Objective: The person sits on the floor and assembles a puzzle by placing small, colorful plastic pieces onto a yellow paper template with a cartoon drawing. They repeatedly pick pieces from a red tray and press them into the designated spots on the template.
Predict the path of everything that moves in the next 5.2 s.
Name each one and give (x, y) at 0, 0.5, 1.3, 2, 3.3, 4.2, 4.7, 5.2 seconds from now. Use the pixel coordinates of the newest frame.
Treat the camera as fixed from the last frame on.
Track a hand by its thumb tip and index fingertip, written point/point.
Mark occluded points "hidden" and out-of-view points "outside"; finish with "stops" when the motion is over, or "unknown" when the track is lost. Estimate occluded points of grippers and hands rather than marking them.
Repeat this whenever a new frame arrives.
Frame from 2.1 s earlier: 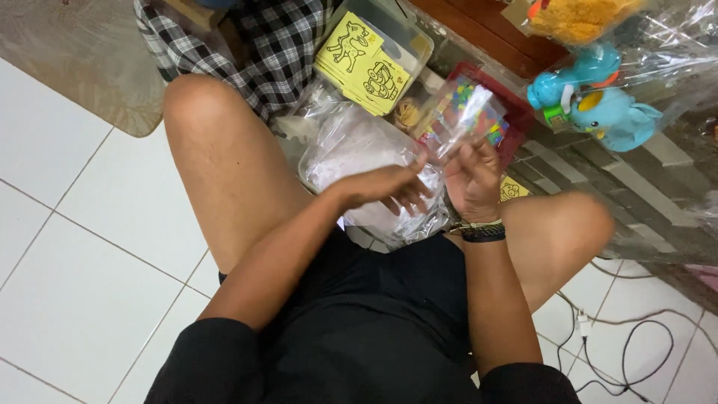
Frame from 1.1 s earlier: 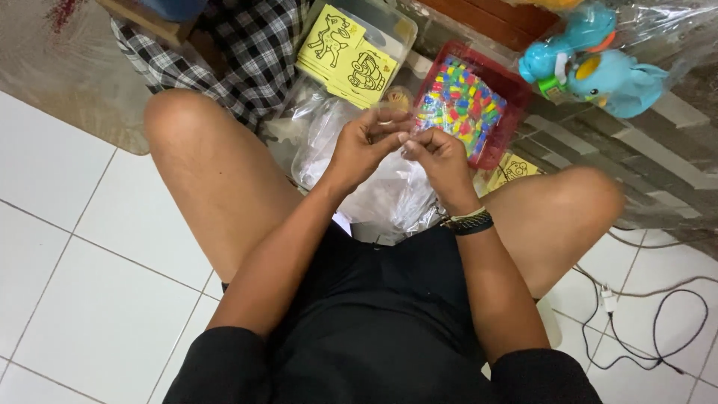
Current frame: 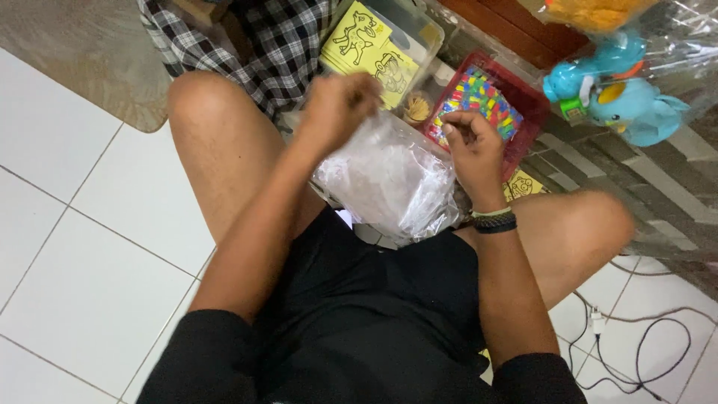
clear plastic sleeve: (379, 99) (332, 66) (334, 74) (345, 73) (382, 145) (391, 162) (391, 160) (394, 152)
yellow card with car drawing: (392, 74) (372, 78) (373, 77) (375, 76) (492, 93) (444, 123) (431, 123) (393, 156)
left hand: (376, 107)/(382, 97) (323, 87)/(320, 76) (332, 84)/(330, 71) (337, 88)/(335, 75) (385, 135)/(385, 122) (394, 150)/(397, 141) (397, 144)/(399, 138) (401, 150)/(399, 144)
right hand: (444, 130)/(443, 119) (364, 98)/(370, 58) (354, 119)/(379, 110) (364, 112)/(366, 109) (525, 103)/(540, 96) (476, 110)/(478, 103) (462, 109)/(467, 103) (413, 137)/(415, 129)

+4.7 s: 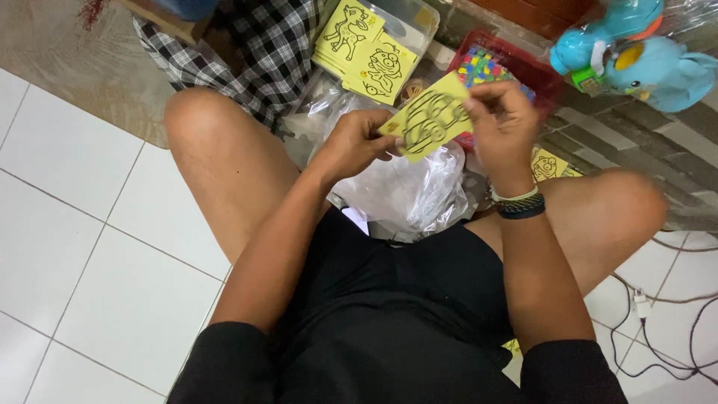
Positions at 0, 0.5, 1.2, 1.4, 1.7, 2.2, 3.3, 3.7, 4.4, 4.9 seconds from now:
clear plastic sleeve: (395, 159) (396, 152) (397, 145) (391, 135) (394, 136) (393, 136) (410, 149) (411, 137) (422, 141) (375, 95)
yellow card with car drawing: (431, 118) (395, 156) (394, 151) (390, 140) (391, 143) (391, 142) (407, 152) (409, 143) (422, 144) (375, 100)
small strip of colorful plastic pieces: hidden hidden hidden hidden hidden hidden (424, 141) (423, 125) (433, 150) (393, 111)
left hand: (399, 143)/(401, 136) (404, 149)/(401, 143) (396, 147)/(395, 133) (393, 133)/(390, 123) (398, 138)/(391, 127) (393, 140)/(384, 130) (406, 151)/(407, 135) (412, 142)/(412, 126) (407, 130)/(414, 117) (347, 81)/(347, 66)
right hand: (461, 99)/(465, 92) (414, 135)/(415, 126) (430, 129)/(427, 121) (484, 112)/(497, 92) (484, 138)/(487, 133) (530, 103)/(528, 103) (431, 133)/(436, 118) (446, 116)/(445, 93) (450, 109)/(437, 108) (429, 120)/(425, 106)

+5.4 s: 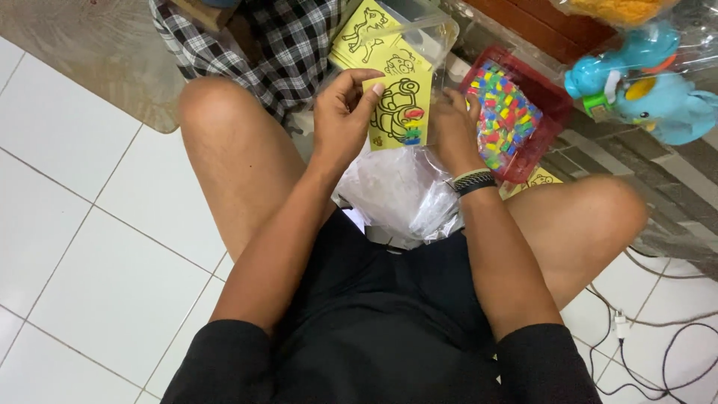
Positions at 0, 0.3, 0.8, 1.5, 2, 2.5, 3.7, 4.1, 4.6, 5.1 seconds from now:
clear plastic sleeve: (398, 103) (396, 105) (401, 106) (419, 139) (415, 143) (413, 132) (423, 131) (415, 131) (418, 134) (421, 122)
yellow card with car drawing: (397, 111) (395, 113) (399, 114) (416, 144) (412, 149) (410, 138) (421, 136) (415, 131) (418, 134) (421, 122)
small strip of colorful plastic pieces: (413, 126) (408, 128) (411, 130) (413, 160) (409, 165) (414, 156) (429, 152) (421, 148) (426, 151) (433, 140)
thin wooden stick: hidden hidden (442, 107) (492, 101) (443, 119) hidden hidden hidden hidden hidden
left hand: (379, 91)/(381, 80) (378, 91)/(382, 80) (381, 93)/(386, 82) (409, 126)/(414, 117) (410, 131)/(415, 121) (404, 115)/(406, 108) (416, 118)/(425, 98) (410, 114)/(416, 94) (405, 113)/(402, 109) (401, 108)/(398, 103)
right hand: (426, 122)/(425, 111) (425, 125)/(423, 124) (430, 105)/(435, 102) (507, 97)/(512, 99) (452, 110)/(458, 106) (473, 102)/(497, 68) (464, 109)/(489, 86) (446, 121)/(447, 102) (450, 116)/(454, 113) (447, 117)/(454, 112)

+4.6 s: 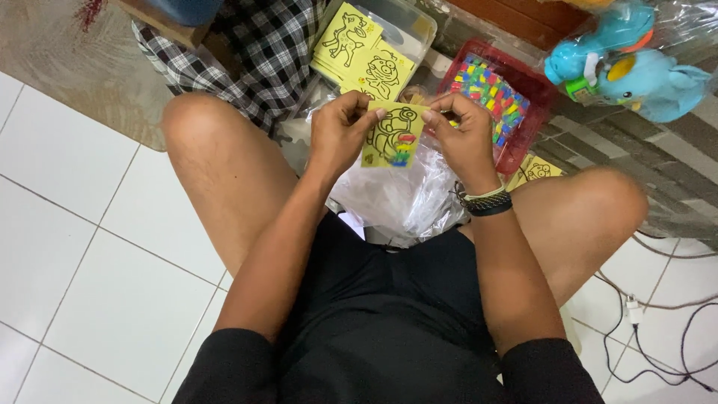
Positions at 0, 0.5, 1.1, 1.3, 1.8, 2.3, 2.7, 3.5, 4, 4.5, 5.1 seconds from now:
clear plastic sleeve: (394, 135) (396, 122) (407, 123) (505, 107) (513, 282) (517, 365) (495, 305) hidden hidden hidden hidden
yellow card with car drawing: (394, 135) (396, 122) (407, 123) (505, 107) (513, 282) (517, 365) (495, 305) hidden hidden hidden hidden
small strip of colorful plastic pieces: (404, 150) (410, 139) (422, 137) (511, 128) (508, 296) (507, 377) (489, 318) hidden hidden hidden hidden
left hand: (379, 115)/(375, 112) (374, 111)/(370, 107) (385, 126)/(378, 125) (365, 123)/(356, 130) (372, 117)/(365, 132) (387, 142)/(382, 154) (382, 151)/(377, 160) (380, 161)/(385, 152) (371, 176)/(367, 145) (377, 140)/(375, 128) (357, 90)/(358, 80)
right hand: (422, 113)/(426, 110) (421, 114)/(427, 109) (432, 112)/(436, 111) (535, 118)/(545, 113) outside (522, 381)/(526, 381) (505, 320)/(508, 321) (707, 233)/(696, 235) (400, 185)/(413, 154) (415, 162)/(417, 159) (383, 169)/(381, 135)

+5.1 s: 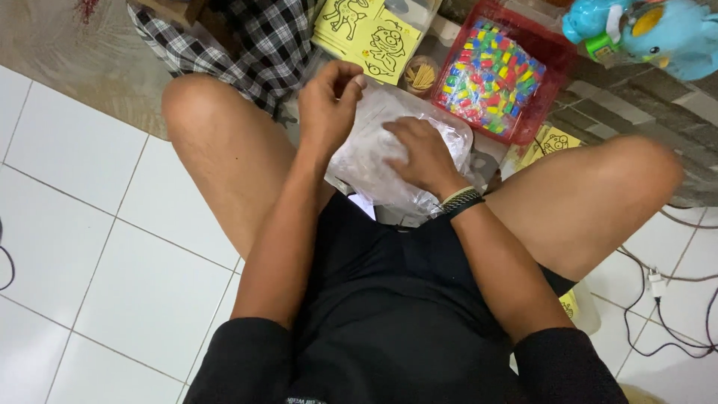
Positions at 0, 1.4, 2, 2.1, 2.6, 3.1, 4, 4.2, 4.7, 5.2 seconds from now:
clear plastic sleeve: (361, 107) (382, 110) (397, 120) (400, 122) (403, 117) (403, 118) (410, 150) (412, 135) (401, 135) (342, 61)
left hand: (358, 84)/(358, 74) (382, 99)/(382, 84) (386, 111)/(377, 94) (391, 114)/(383, 98) (390, 125)/(386, 112) (383, 113)/(385, 105) (406, 156)/(415, 139) (398, 138)/(399, 124) (394, 133)/(394, 118) (348, 78)/(341, 74)
right hand: (389, 161)/(385, 126) (397, 127)/(398, 135) (419, 112)/(419, 115) (415, 114)/(417, 113) (431, 104)/(452, 79) (446, 100)/(431, 115) (415, 138)/(416, 132) (430, 117)/(445, 101) (412, 124)/(414, 112) (376, 189)/(378, 150)

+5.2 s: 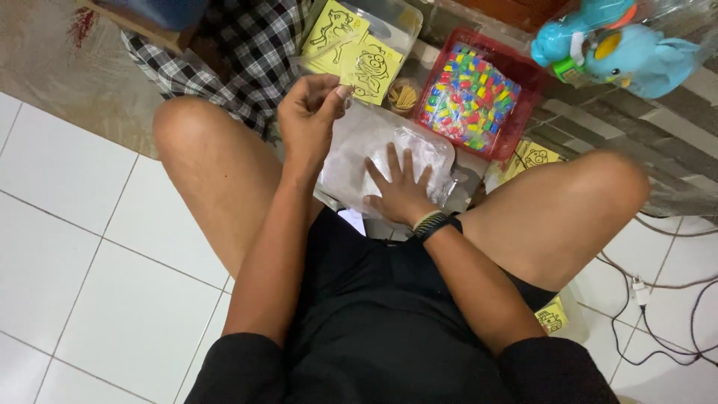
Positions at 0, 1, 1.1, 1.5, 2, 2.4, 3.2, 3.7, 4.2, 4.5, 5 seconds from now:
clear plastic sleeve: (340, 73) (346, 74) (348, 76) (344, 77) (324, 67) (314, 63) (315, 58) (304, 61) (342, 61) (351, 66) (328, 61)
left hand: (345, 89)/(338, 85) (347, 95)/(339, 84) (347, 96)/(340, 84) (349, 95)/(341, 82) (337, 87)/(328, 76) (326, 86)/(317, 77) (326, 83)/(318, 72) (321, 83)/(312, 70) (353, 87)/(343, 78) (355, 94)/(346, 85) (344, 84)/(334, 76)
right hand: (368, 198)/(371, 161) (413, 123)/(412, 111) (411, 117)/(411, 105) (409, 113)/(405, 106) (391, 74)/(388, 67) (360, 75)/(368, 48) (352, 66)/(369, 75) (363, 77)/(359, 71) (418, 117)/(417, 104) (418, 108)/(412, 102) (416, 101)/(420, 98)

